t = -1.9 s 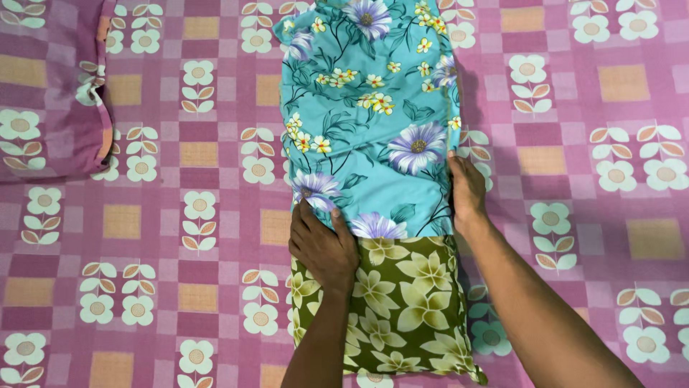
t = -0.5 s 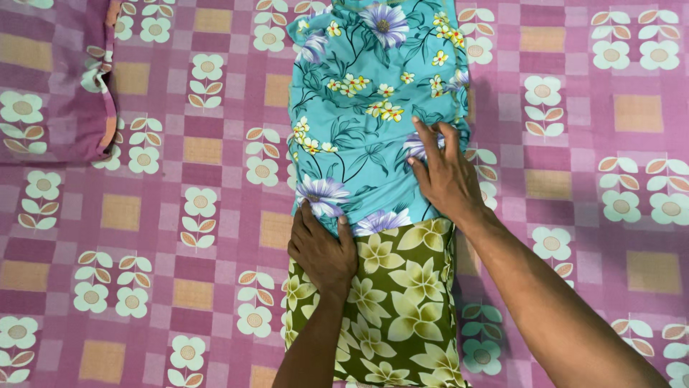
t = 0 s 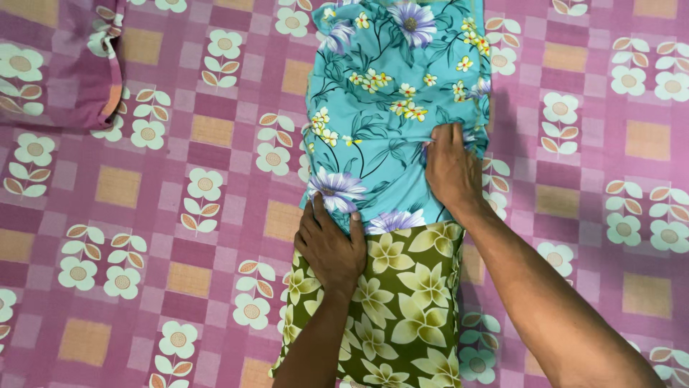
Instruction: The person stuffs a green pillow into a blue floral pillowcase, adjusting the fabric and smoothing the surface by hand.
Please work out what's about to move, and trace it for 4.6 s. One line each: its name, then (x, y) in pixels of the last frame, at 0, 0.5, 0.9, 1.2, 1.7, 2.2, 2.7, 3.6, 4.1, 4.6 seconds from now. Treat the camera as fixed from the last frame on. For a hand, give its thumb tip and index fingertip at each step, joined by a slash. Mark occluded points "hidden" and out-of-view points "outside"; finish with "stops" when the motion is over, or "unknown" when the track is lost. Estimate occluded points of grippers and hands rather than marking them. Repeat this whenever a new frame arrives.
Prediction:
blue floral pillowcase: (396, 116) (395, 107) (395, 104) (383, 98) (376, 103) (372, 117) (377, 109) (381, 112) (382, 103) (386, 107)
green floral pillow: (377, 302) (376, 284) (378, 284) (368, 280) (359, 286) (358, 289) (354, 275) (356, 275) (355, 262) (353, 259)
left hand: (356, 212)/(316, 194) (357, 216)/(314, 199) (354, 212)/(314, 196) (341, 204)/(306, 189) (309, 177)/(298, 166) (311, 136)/(308, 134) (311, 112)/(307, 105) (300, 137)/(300, 137) (290, 113)/(296, 113) (327, 77)/(316, 82)
right hand: (429, 144)/(436, 135) (424, 109)/(434, 106) (423, 130)/(445, 112) (414, 179)/(444, 162) (411, 180)/(442, 162) (403, 182)/(437, 161) (399, 185)/(436, 166) stops

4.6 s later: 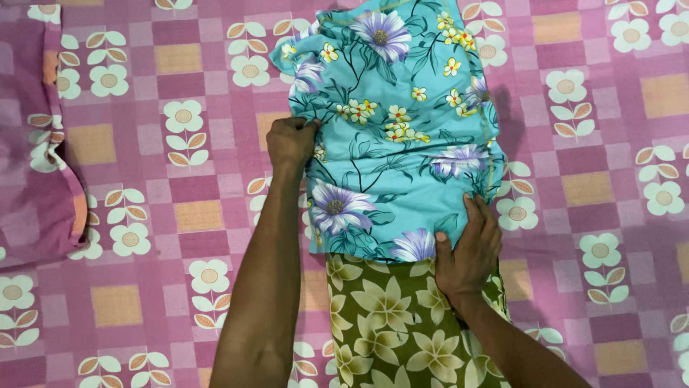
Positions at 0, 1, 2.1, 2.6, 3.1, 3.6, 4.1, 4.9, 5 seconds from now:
blue floral pillowcase: (394, 138) (402, 135) (413, 125) (424, 121) (446, 132) (430, 152) (429, 142) (432, 104) (432, 104)
green floral pillow: (415, 318) (418, 318) (449, 296) (454, 296) (451, 327) (448, 345) (446, 329) (445, 285) (444, 286)
left hand: (317, 115)/(305, 121) (411, 200)/(371, 170) (425, 201)/(388, 169) (427, 195)/(389, 165) (432, 198)/(397, 168) (437, 224)/(401, 196) (431, 260)/(404, 233) (431, 289)/(398, 255) (430, 297)/(402, 265)
right hand: (437, 230)/(470, 196) (433, 235)/(467, 199) (501, 31)/(499, 33) (493, 75)/(491, 98) (473, 231)/(501, 195) (470, 264)/(511, 222) (478, 248)/(507, 210) (471, 301)/(488, 251) (470, 300)/(492, 250)

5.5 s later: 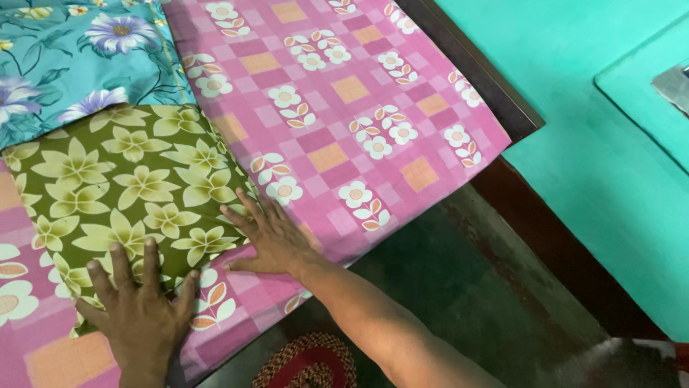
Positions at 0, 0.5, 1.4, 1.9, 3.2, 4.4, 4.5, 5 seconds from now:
blue floral pillowcase: (86, 59) (86, 59) (86, 59) (86, 59) (45, 70) (64, 76) (71, 84) (60, 77)
green floral pillow: (131, 199) (135, 208) (123, 252) (140, 243) (134, 236) (127, 219) stops
left hand: (193, 277)/(152, 245) (190, 303)/(151, 265) (183, 343)/(149, 312) (189, 342)/(154, 315) (68, 168)/(35, 160) outside outside outside
right hand: (224, 272)/(220, 206) (226, 288)/(235, 223) (146, 230)/(150, 187) (139, 196)/(129, 170) (174, 162)/(196, 164) (216, 108)/(205, 113) (209, 114)/(207, 113) (200, 106)/(198, 108)

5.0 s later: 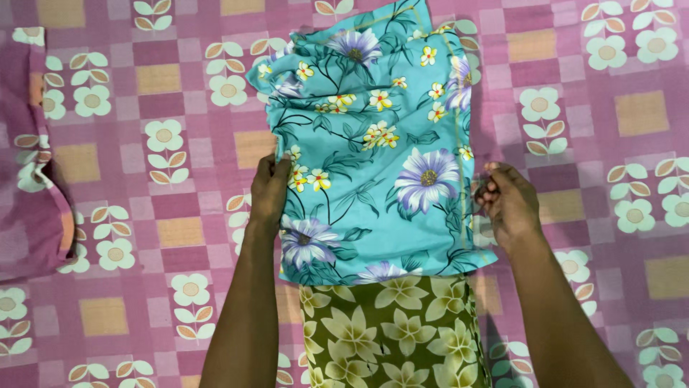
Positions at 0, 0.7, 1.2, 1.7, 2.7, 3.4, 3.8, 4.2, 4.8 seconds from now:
blue floral pillowcase: (374, 149) (408, 155) (420, 151) (389, 154) (374, 154) (367, 147) (369, 140) stops
green floral pillow: (390, 332) (390, 332) (390, 332) (390, 332) (403, 334) (388, 325) (383, 320) (388, 319) (385, 313)
left hand: (286, 158)/(285, 157) (522, 259)/(511, 243) (500, 217)/(504, 229) (432, 186)/(475, 184) (294, 205)/(299, 205) (271, 149)/(284, 157) (276, 120)/(279, 124) (306, 152)/(276, 126) (362, 169)/(357, 166)
right hand: (494, 167)/(490, 169) (548, 211)/(544, 207) (561, 210)/(557, 201) (499, 193)/(478, 200) (467, 140)/(458, 141) (446, 166)/(446, 169) (448, 168)/(450, 168) (447, 165)/(457, 160) (444, 171)/(443, 160)

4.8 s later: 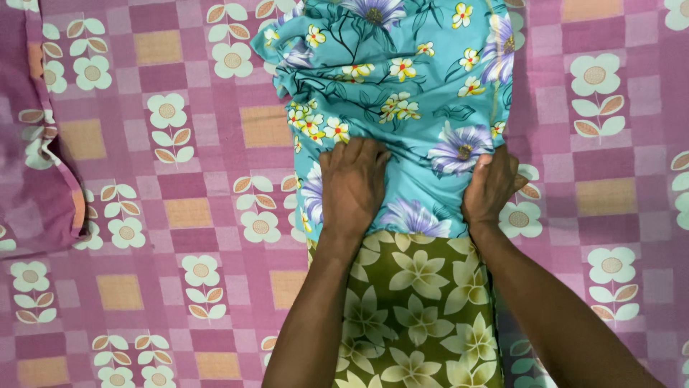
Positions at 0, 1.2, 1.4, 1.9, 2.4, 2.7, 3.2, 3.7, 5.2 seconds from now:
blue floral pillowcase: (398, 116) (395, 123) (394, 127) (395, 126) (395, 131) (392, 120) (400, 115) (391, 118) (390, 85)
green floral pillow: (407, 307) (401, 327) (405, 327) (409, 331) (414, 353) (409, 333) (405, 337) (396, 347) (381, 324)
left hand: (389, 156)/(383, 153) (285, 172)/(293, 155) (296, 192)/(296, 187) (287, 162)/(285, 158) (361, 237)/(315, 219) (364, 239)/(315, 220) (368, 237)/(319, 218) (367, 233)/(318, 214) (294, 101)/(298, 114)
right hand: (485, 157)/(484, 139) (478, 147)/(488, 136) (473, 151)/(482, 139) (475, 150)/(485, 143) (483, 135)/(482, 148) (484, 85)/(484, 103) (396, 174)/(412, 139) (390, 147)/(406, 131) (395, 209)/(422, 158)

